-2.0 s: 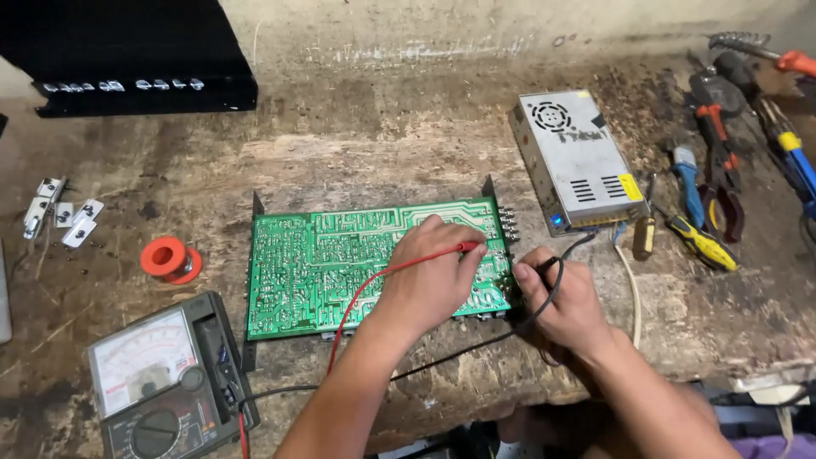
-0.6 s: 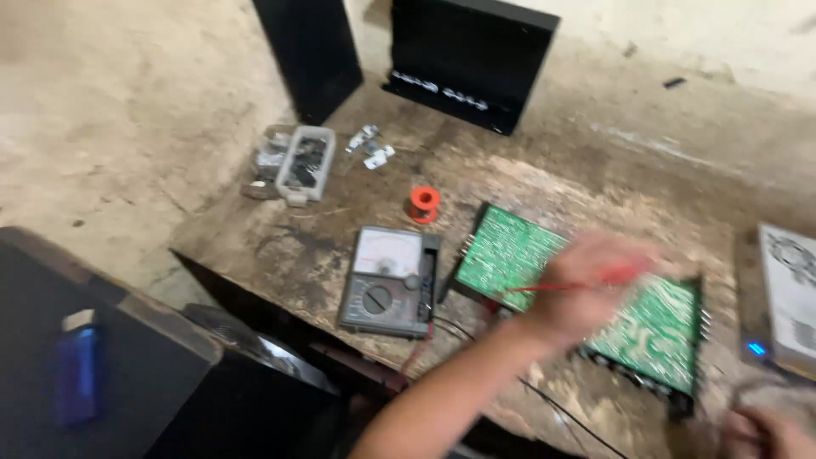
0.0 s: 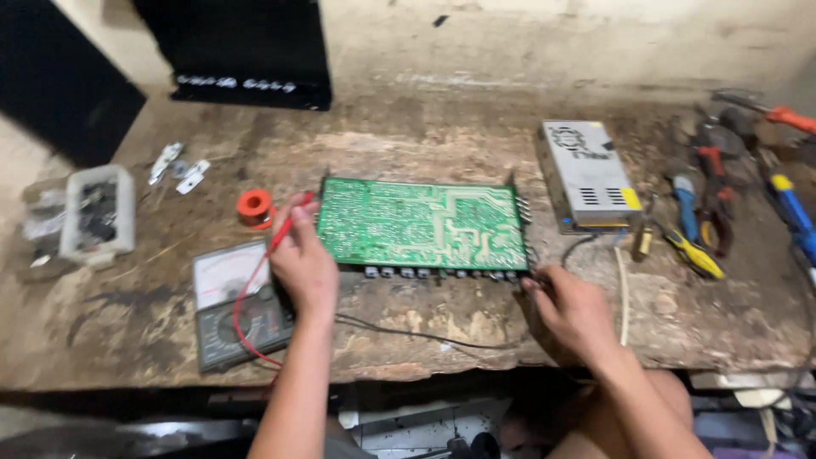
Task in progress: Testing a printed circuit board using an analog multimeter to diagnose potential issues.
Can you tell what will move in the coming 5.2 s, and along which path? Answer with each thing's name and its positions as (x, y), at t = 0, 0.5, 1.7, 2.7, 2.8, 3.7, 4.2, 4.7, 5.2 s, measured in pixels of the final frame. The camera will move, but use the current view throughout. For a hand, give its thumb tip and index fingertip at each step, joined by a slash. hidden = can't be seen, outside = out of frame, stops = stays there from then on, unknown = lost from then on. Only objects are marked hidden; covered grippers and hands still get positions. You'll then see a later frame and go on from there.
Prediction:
red multimeter probe: (288, 222) (311, 256) (398, 316) (427, 330) (426, 331) (416, 332) (411, 327) (392, 332) (407, 327)
black multimeter probe: (541, 283) (604, 381) hidden (630, 319) (630, 319) hidden hidden hidden hidden
white power plug with cord: hidden (775, 422) (775, 422) (774, 423) (774, 423) (691, 354) (564, 321) (555, 311) (550, 311)
left hand: (297, 210)/(305, 196) (320, 244)/(322, 220) (412, 311)/(410, 305) (443, 308)/(445, 312) (443, 309)/(444, 316) (433, 311)/(435, 313) (429, 315)/(427, 314) (394, 332)/(393, 333) (419, 316)/(416, 316)
right hand: (534, 293)/(538, 279) (591, 356)/(586, 342) (515, 346)/(524, 349) (755, 427)/(779, 413) (752, 434)/(771, 421) (672, 324)/(674, 318) (530, 311)/(545, 295) (533, 298)/(541, 294) (531, 298)/(538, 295)

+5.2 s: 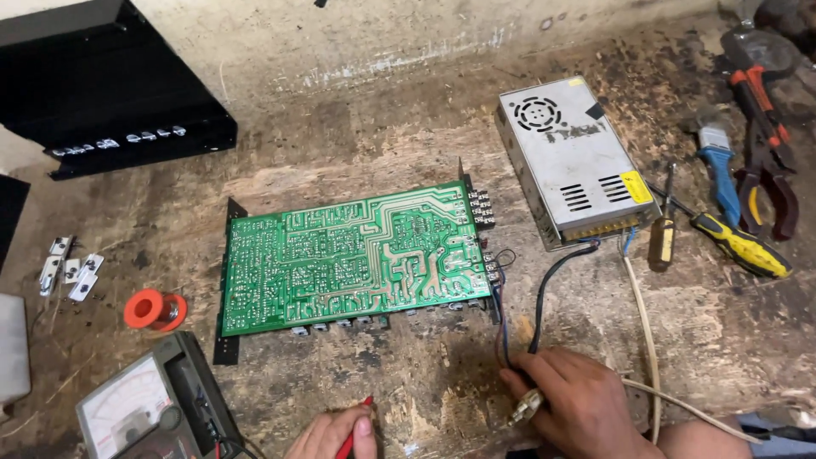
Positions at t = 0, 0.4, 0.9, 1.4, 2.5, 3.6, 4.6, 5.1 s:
red multimeter probe: (352, 433) (350, 441) (342, 448) (397, 429) (464, 391) (479, 383) (456, 419) outside
white power plug with cord: (527, 407) (524, 408) (518, 406) (526, 413) (532, 416) (545, 450) (559, 450) hidden
left hand: (364, 419)/(367, 406) (363, 419)/(367, 409) (356, 419)/(367, 412) (416, 421)/(412, 393) (480, 384)/(480, 357) (489, 384)/(484, 342) (473, 421)/(479, 401) unknown
right hand: (503, 375)/(514, 369) (503, 377)/(515, 366) (504, 375)/(514, 365) (509, 378)/(520, 370) (520, 382)/(519, 366) (558, 415)/(528, 396) (539, 409)/(538, 393) (565, 437)/(535, 403)

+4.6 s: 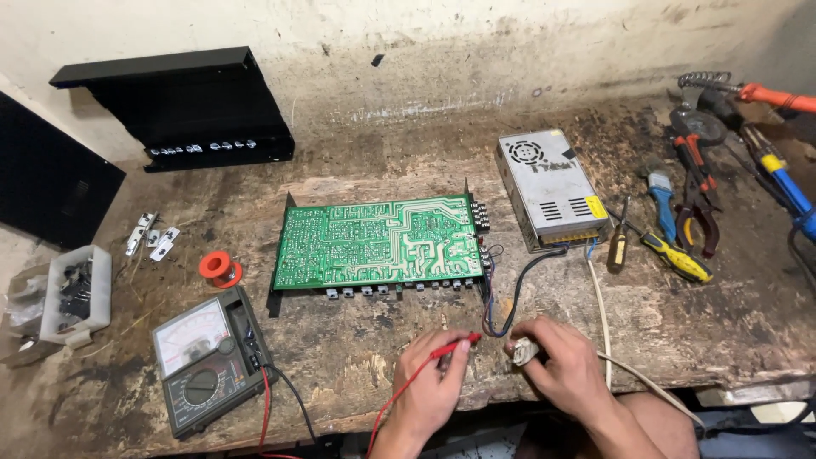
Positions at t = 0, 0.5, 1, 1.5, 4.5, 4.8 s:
red multimeter probe: (453, 346) (402, 404) (357, 456) outside (511, 298) (506, 299)
black multimeter probe: hidden hidden hidden hidden outside (388, 268)
right hand: (515, 349)/(516, 338) (542, 414)/(518, 385) outside/(385, 449) outside (494, 288)/(487, 282) (491, 292)/(487, 283)

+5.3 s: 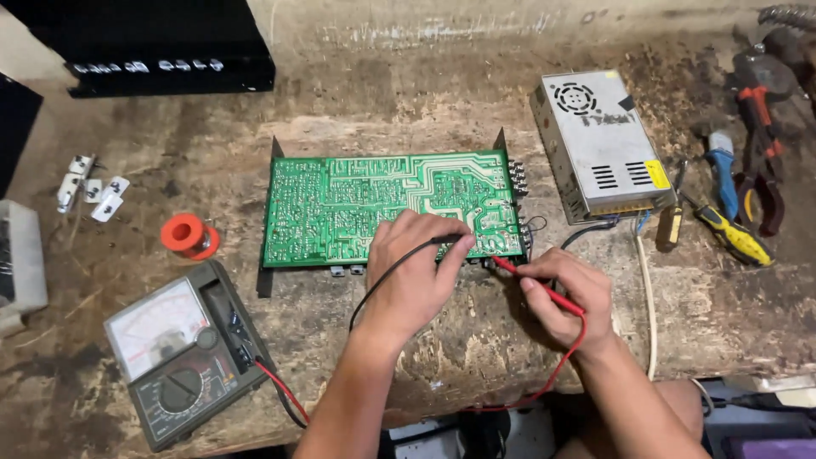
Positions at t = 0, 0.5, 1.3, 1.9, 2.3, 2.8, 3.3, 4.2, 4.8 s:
black multimeter probe: (445, 240) (450, 244) (449, 245) (451, 246) (453, 245) (447, 249) (450, 248) (458, 253) (462, 257)
left hand: (471, 242)/(468, 234) (471, 249)/(467, 242) (467, 252)/(465, 244) (467, 253)/(466, 245) (471, 248)/(468, 247) (471, 253)/(468, 247) (469, 253)/(468, 246) (477, 255)/(476, 244) (480, 259)/(480, 248)

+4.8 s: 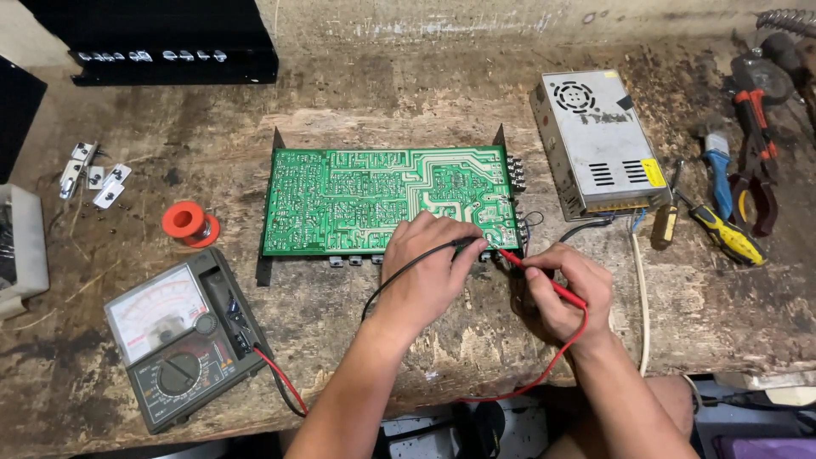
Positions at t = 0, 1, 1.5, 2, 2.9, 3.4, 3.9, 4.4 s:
red multimeter probe: (544, 279) (548, 277) (550, 278) (550, 238) (538, 213) (538, 213) (539, 212) (557, 214)
black multimeter probe: (462, 242) (465, 242) (464, 242) (447, 229) stops
left hand: (479, 244)/(480, 234) (482, 246)/(480, 234) (480, 246)/(479, 234) (469, 231)/(466, 220) stops
right hand: (527, 265)/(522, 266) (537, 263)/(535, 256) (537, 261)/(537, 257) (498, 259)/(532, 212) (472, 258)/(525, 194) (470, 258)/(523, 196) (473, 258)/(523, 196) (486, 262)/(545, 194)

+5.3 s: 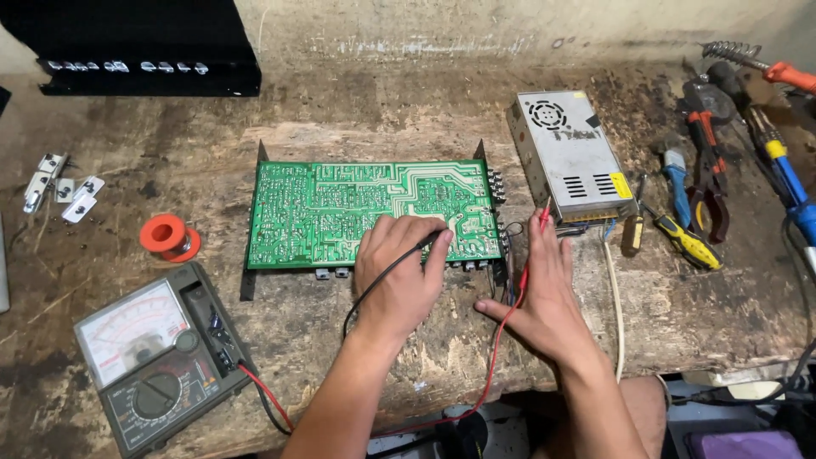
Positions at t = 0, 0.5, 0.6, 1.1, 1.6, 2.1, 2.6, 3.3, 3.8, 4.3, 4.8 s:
red multimeter probe: (537, 240) (554, 273) (553, 272) (551, 272) (551, 275) (527, 303) (523, 302) (525, 299) (520, 306) (521, 304) (531, 306)
black multimeter probe: (428, 240) (431, 241) (434, 241) (436, 243) (441, 245) (461, 259) (463, 259) (468, 259) (463, 262) (466, 263) (471, 263)
black cable with purple and blue wires: (571, 232) (540, 246) (539, 244) (538, 245) (538, 247) (537, 254) (537, 254) (537, 254) (537, 254) (537, 254) hidden
left hand: (451, 234)/(445, 229) (453, 234)/(445, 229) (455, 236)/(448, 231) (457, 238)/(449, 233) (460, 242)/(456, 235) (480, 258)/(480, 246) (480, 260)/(480, 248) (483, 263)/(480, 246) (479, 258)/(476, 255) (485, 256)/(482, 251) (484, 257)/(479, 262)
right hand: (472, 307)/(530, 217) (538, 271)/(534, 261) (538, 266)/(534, 258) (535, 265)/(532, 259) (532, 264)/(530, 258) (508, 295)/(509, 281) (506, 293)/(500, 284) (513, 290)/(511, 274) (506, 298)/(502, 285) (506, 300)/(506, 288) (515, 306)/(510, 288)

